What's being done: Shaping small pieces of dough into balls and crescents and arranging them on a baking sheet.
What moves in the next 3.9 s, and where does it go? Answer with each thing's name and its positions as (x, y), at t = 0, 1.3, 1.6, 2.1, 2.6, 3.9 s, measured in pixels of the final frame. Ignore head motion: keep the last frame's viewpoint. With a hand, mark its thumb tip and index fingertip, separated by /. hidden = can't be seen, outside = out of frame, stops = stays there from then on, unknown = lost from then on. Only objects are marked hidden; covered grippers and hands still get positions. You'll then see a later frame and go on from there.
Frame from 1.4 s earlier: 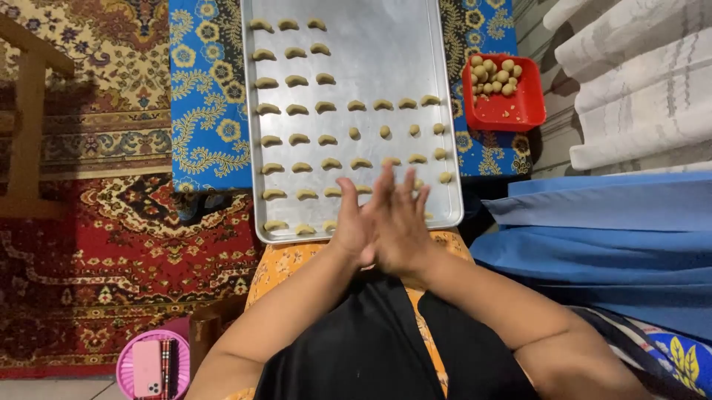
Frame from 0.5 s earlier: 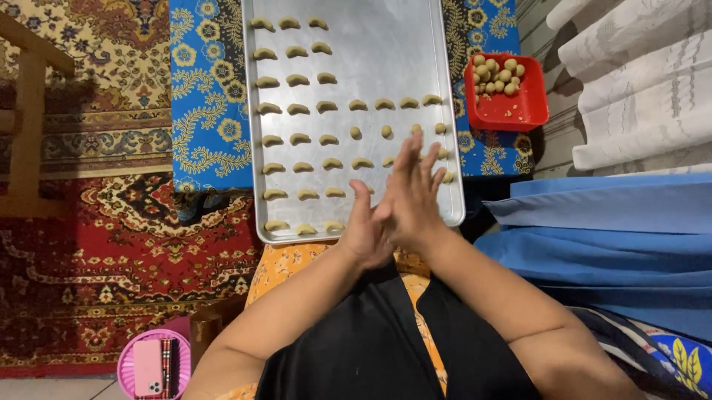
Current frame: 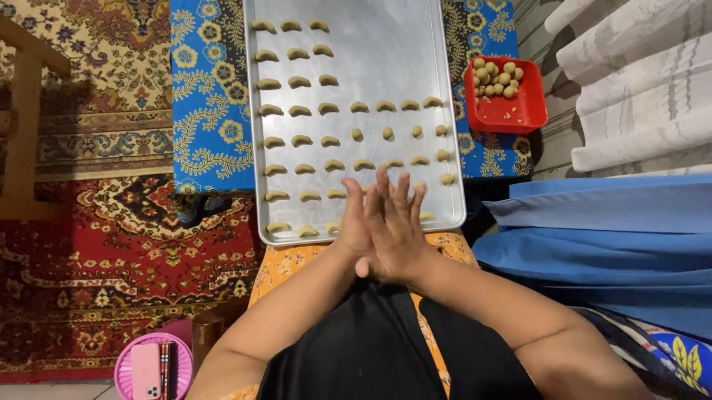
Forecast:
left hand: (340, 173)/(406, 176) (336, 167)/(410, 140) (335, 182)/(388, 168) (347, 175)/(380, 146) (336, 171)/(388, 161) (342, 181)/(401, 182)
right hand: (351, 278)/(371, 186) (364, 219)/(406, 143) (372, 193)/(407, 140) (355, 233)/(391, 156) (351, 265)/(375, 178) (351, 218)/(401, 140)

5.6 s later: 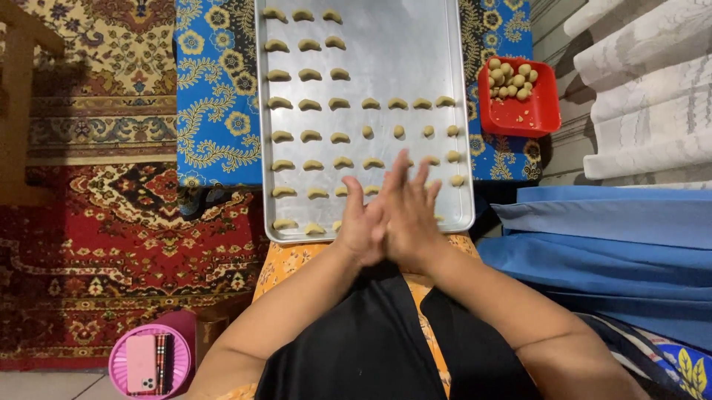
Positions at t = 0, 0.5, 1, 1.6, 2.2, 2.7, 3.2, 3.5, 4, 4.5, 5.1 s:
small dough crescent: hidden hidden hidden hidden hidden hidden hidden hidden (386, 216) (412, 211) (439, 206)
left hand: (339, 169)/(403, 155) (349, 175)/(420, 177) (331, 174)/(388, 172) (354, 181)/(404, 173) (345, 186)/(388, 169) (357, 220)/(399, 157) (340, 188)/(393, 172) (349, 180)/(409, 184) (340, 178)/(394, 175) (397, 179)/(398, 172) (399, 180)/(394, 176)
right hand: (368, 233)/(399, 160) (371, 210)/(413, 140) (358, 278)/(370, 186) (375, 212)/(419, 141) (364, 206)/(421, 139) (373, 211)/(415, 148) (368, 190)/(421, 139) (362, 213)/(405, 150) (381, 236)/(389, 203) (403, 215)/(401, 209) (405, 214)/(401, 208)

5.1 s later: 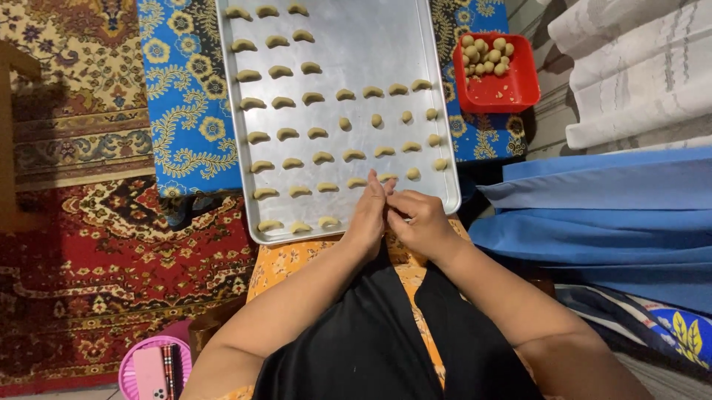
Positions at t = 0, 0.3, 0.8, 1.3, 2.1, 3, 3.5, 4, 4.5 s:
small dough crescent: (423, 196) (437, 191) (434, 198) (431, 198) hidden (434, 199) (434, 205) (433, 198) hidden
left hand: (372, 176)/(372, 172) (355, 166)/(361, 175) (369, 178)/(362, 184) (380, 184)/(372, 183) (400, 203)/(407, 205) (385, 194)/(373, 189) (386, 197)/(371, 189) (384, 198)/(368, 190) (380, 191)/(369, 186)
right hand: (385, 209)/(379, 203) (442, 196)/(440, 187) (438, 202)/(439, 195) (436, 203)/(437, 195) (411, 206)/(401, 200) (438, 202)/(438, 196) (435, 205)/(435, 200) (434, 198)/(437, 195) (415, 206)/(415, 201)

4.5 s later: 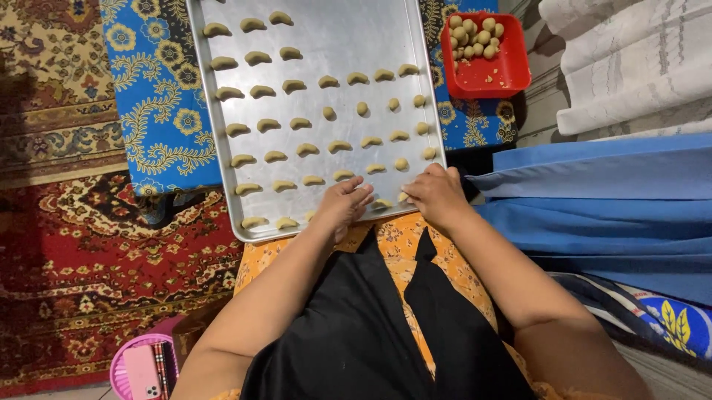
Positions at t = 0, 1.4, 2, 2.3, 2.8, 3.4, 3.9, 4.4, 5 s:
small dough crescent: (404, 197) hidden hidden hidden hidden hidden (355, 202) hidden hidden
left hand: (370, 186)/(358, 180) (314, 169)/(382, 180) (338, 163)/(372, 175) (351, 174)/(379, 171) (330, 167)/(371, 156) (337, 216)/(332, 167) (328, 168)/(372, 167) (326, 174)/(368, 174) (335, 173)/(377, 175)
right hand: (407, 199)/(406, 193) (356, 218)/(348, 216) (330, 232)/(333, 157) (338, 221)/(349, 144) (343, 209)/(345, 162) (336, 194)/(347, 143) (347, 197)/(354, 155) (350, 214)/(340, 201) (345, 212)/(345, 203)

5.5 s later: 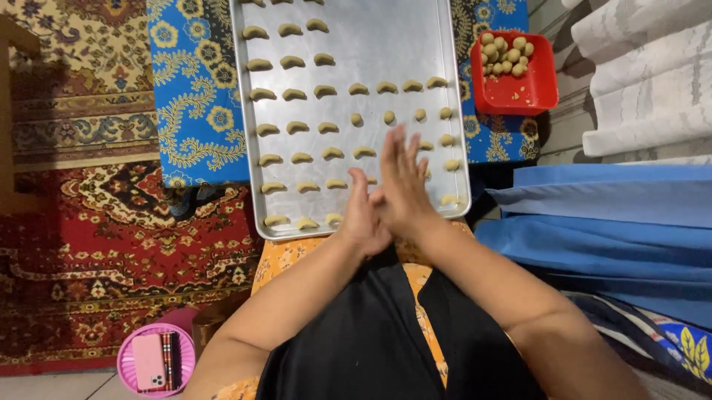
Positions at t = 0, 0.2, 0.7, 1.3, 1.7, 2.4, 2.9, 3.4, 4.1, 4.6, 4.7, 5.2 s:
small dough crescent: hidden hidden hidden hidden hidden hidden (378, 205) (395, 204) hidden hidden hidden (428, 203)
left hand: (348, 171)/(401, 180) (342, 164)/(410, 174) (341, 167)/(411, 167) (334, 161)/(406, 157) (337, 174)/(396, 166) (340, 170)/(399, 176) (334, 166)/(398, 164) (372, 160)/(387, 161) (397, 190)/(405, 190) (394, 188)/(404, 187) (394, 186)/(412, 195) (384, 179)/(377, 179)
right hand: (372, 200)/(391, 131) (345, 262)/(356, 177) (360, 201)/(412, 119) (357, 189)/(406, 127) (382, 164)/(412, 118) (363, 197)/(392, 129) (386, 187)/(393, 140) (394, 210)/(389, 198) (405, 205)/(399, 198) (408, 200)/(398, 192) (407, 205)/(403, 189) (428, 205)/(427, 198)

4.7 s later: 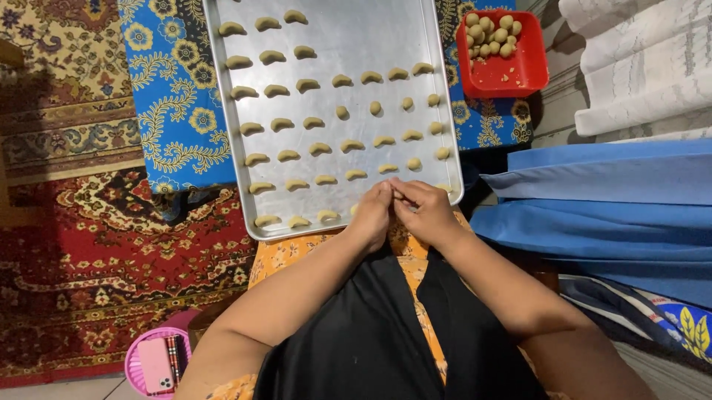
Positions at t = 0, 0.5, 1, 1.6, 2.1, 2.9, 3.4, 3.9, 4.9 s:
small dough crescent: (446, 189) hidden hidden hidden (437, 188) (438, 189) hidden hidden (439, 207)
small dough ball: (414, 163) (414, 163) (414, 163) (414, 163) (414, 163) (414, 163) (412, 163) (392, 173) hidden
left hand: (383, 179)/(402, 187) (373, 172)/(367, 171) (403, 197)/(405, 186) (406, 198)/(411, 195) (405, 201)/(407, 185) (394, 208)/(394, 192) (394, 207)/(395, 201) (367, 149)/(375, 149) (323, 174)/(403, 179)
right hand: (396, 199)/(390, 184) (419, 197)/(418, 189) (423, 201)/(421, 184) (419, 196)/(419, 194) (438, 195)/(439, 179) (440, 197)/(440, 182) (410, 170)/(410, 156) (388, 182)/(392, 168) (327, 202)/(368, 131)

